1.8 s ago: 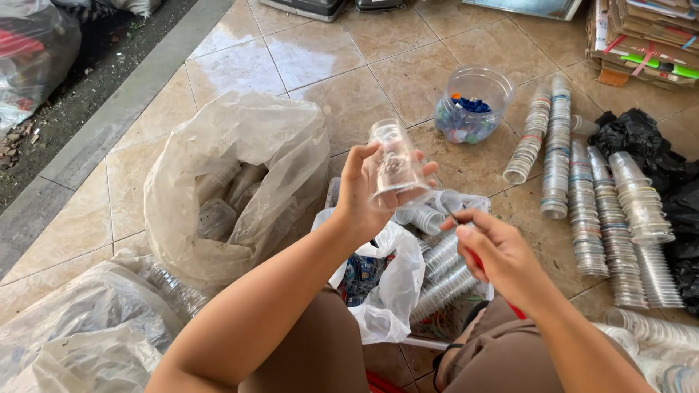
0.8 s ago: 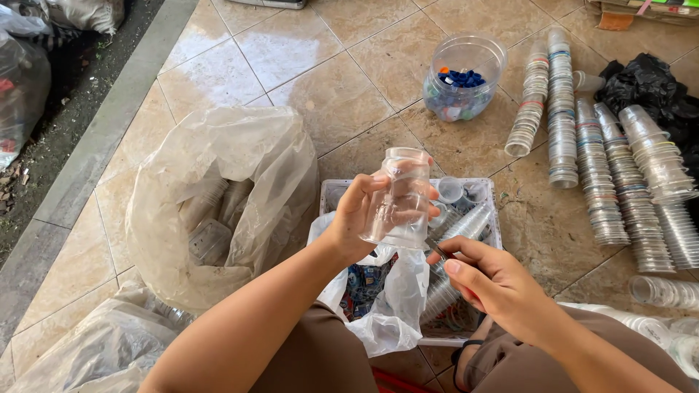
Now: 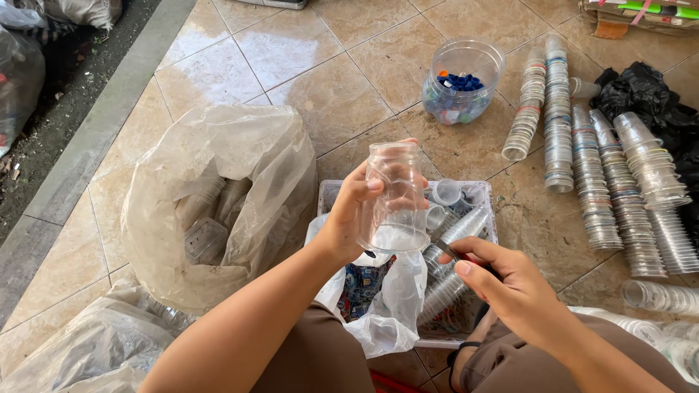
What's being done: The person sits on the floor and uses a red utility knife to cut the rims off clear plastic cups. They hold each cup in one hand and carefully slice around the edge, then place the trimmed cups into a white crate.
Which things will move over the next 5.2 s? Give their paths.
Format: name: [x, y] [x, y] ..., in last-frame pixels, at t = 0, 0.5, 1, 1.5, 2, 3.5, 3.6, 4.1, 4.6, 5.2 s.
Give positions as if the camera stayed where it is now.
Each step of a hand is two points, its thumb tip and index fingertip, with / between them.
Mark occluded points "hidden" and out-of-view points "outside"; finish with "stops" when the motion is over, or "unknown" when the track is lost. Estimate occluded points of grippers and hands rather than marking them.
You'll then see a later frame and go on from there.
clear plastic cup: [393, 198] [400, 209] [399, 197] [400, 195] [391, 189] [395, 188] [396, 187] [400, 193] [389, 183] [388, 181]
left hand: [376, 188]/[411, 144] [402, 218]/[423, 156] [400, 200]/[394, 142] [401, 186]/[378, 150] [392, 175]/[365, 145] [395, 168]/[377, 152] [395, 170]/[377, 152] [402, 175]/[382, 156] [384, 165]/[364, 147] [389, 171]/[367, 131]
right hand: [463, 267]/[441, 264] [447, 274]/[442, 263] [449, 262]/[446, 247] [453, 247]/[439, 242] [453, 242]/[440, 239] [452, 234]/[437, 231] [451, 234]/[438, 230] [449, 236]/[434, 232] [454, 234]/[443, 232] [457, 240]/[440, 237]

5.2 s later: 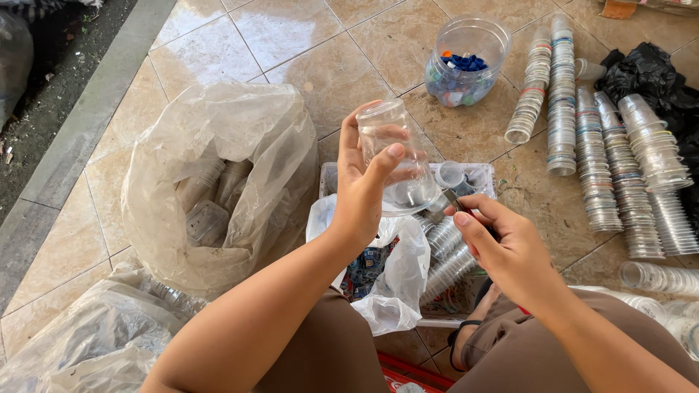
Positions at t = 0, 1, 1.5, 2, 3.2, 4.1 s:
clear plastic cup: [395, 156] [383, 157] [385, 151] [388, 143] [414, 155] [408, 161]
red utility knife: [483, 231] [489, 230] [497, 212] [487, 208] [477, 233] [471, 234]
left hand: [397, 144]/[374, 104] [378, 145]/[381, 118] unknown
right hand: [464, 217]/[446, 215] [482, 230]/[456, 214] [502, 222]/[468, 199] [473, 205]/[461, 196] [466, 207]/[456, 197] [459, 204]/[445, 196]

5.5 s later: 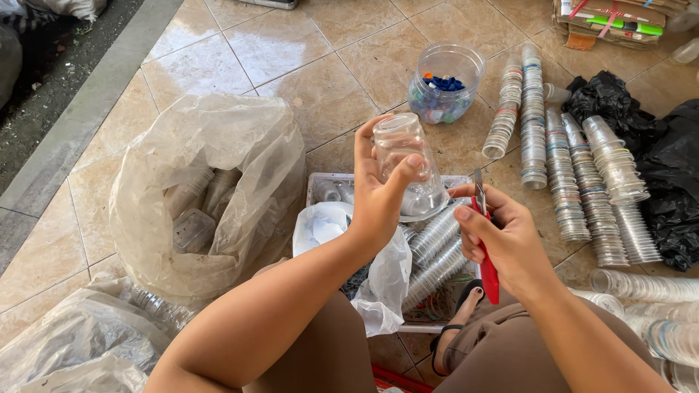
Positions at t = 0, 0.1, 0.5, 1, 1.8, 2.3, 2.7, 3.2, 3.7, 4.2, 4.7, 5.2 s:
clear plastic cup: [410, 166] [411, 167] [402, 171] [387, 193] [329, 186] [357, 189] [384, 186] [382, 186] stops
red utility knife: [485, 238] [484, 233] [472, 228] [452, 215] [400, 263] [450, 239] [459, 267] [455, 273] [452, 272] stops
left hand: [417, 153]/[384, 115] [421, 157]/[387, 113] [413, 159]/[383, 119] [376, 166]/[369, 170] [299, 158]/[311, 165] [340, 169]/[360, 169] [371, 163]/[392, 167] [371, 165]/[383, 168] [366, 162]/[380, 165] [369, 155]/[372, 162] [379, 157]/[373, 160] [374, 157]/[367, 165]
right hand: [460, 208]/[454, 192] [455, 211]/[454, 195] [441, 211]/[444, 203] [420, 204]/[421, 204] [396, 271]/[408, 276] [437, 208]/[424, 209] [440, 227]/[430, 229] [436, 225]/[431, 229] [435, 225]/[430, 228] [436, 223]/[423, 226] [432, 223]/[421, 226] [430, 222]/[418, 226]

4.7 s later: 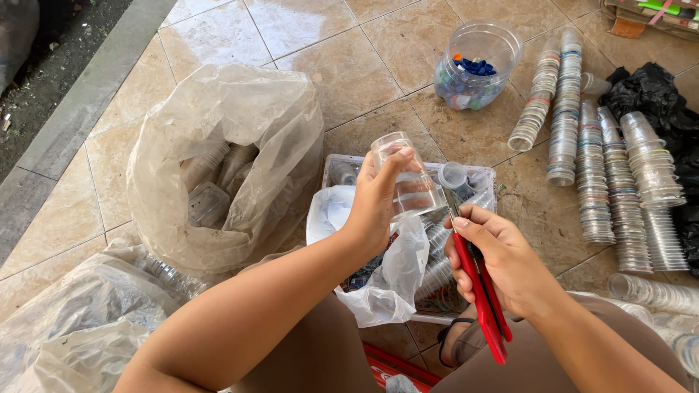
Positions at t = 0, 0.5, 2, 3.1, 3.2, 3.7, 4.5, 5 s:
red utility knife: [476, 275] [473, 276] [469, 270] [469, 267] [470, 268] [464, 262] [461, 260] [459, 260]
left hand: [410, 146]/[401, 148] [404, 145]/[395, 153] [407, 143]/[392, 151] [420, 146]/[393, 136] [422, 148]/[395, 136] [417, 143]/[394, 133] [412, 139]/[387, 132] [410, 140]/[384, 133]

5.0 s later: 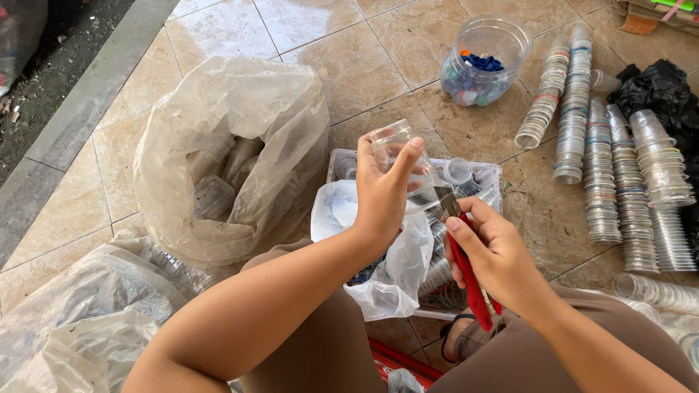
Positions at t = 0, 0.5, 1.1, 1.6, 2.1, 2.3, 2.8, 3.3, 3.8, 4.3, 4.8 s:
clear plastic cup: [404, 166] [403, 167] [404, 168] [407, 172] [421, 168] [417, 166] [412, 164] [413, 166] [407, 163] stops
red utility knife: [465, 258] [464, 259] [457, 255] [457, 257] [484, 261] [484, 261] [484, 261] [481, 266] [476, 264] [473, 263] [464, 264]
left hand: [418, 136]/[391, 129] [418, 135]/[392, 130] [419, 139]/[393, 138] [415, 139]/[392, 145] [420, 142]/[402, 151] [420, 137]/[398, 149] [416, 132]/[394, 141] [423, 138]/[393, 141] [417, 136]/[384, 136] [422, 141]/[387, 144] [417, 140]/[382, 144]
right hand: [458, 219]/[442, 222] [456, 219]/[440, 224] [445, 222]/[434, 232] [445, 222]/[435, 231] [468, 208]/[451, 207] [469, 208]/[452, 208] [469, 209]/[452, 209] [467, 212]/[450, 208] [462, 215]/[450, 211] [460, 216]/[447, 212] [449, 224]/[436, 222]

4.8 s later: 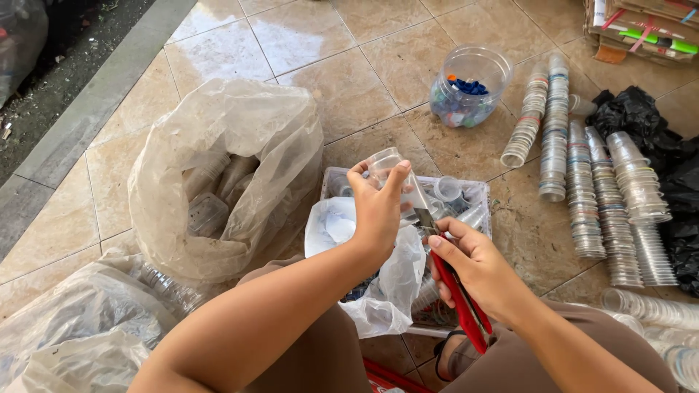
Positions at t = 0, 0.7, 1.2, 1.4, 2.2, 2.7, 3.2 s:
clear plastic cup: [398, 183] [385, 171] [391, 173] [392, 172] [439, 208] outside [643, 336]
red utility knife: [452, 278] [460, 279] [412, 278] [411, 269] [526, 245] outside [682, 370]
left hand: [407, 159]/[373, 163] [382, 150]/[364, 149] [385, 151]/[373, 151] [386, 151]/[375, 152] [459, 228]/[429, 169] [481, 233]/[475, 163] [422, 168]/[437, 150]
right hand: [437, 239]/[425, 237] [442, 239]/[431, 239] [414, 292]/[403, 232] [414, 282]/[405, 227] [494, 211]/[482, 186] outside [648, 350]/[690, 346]

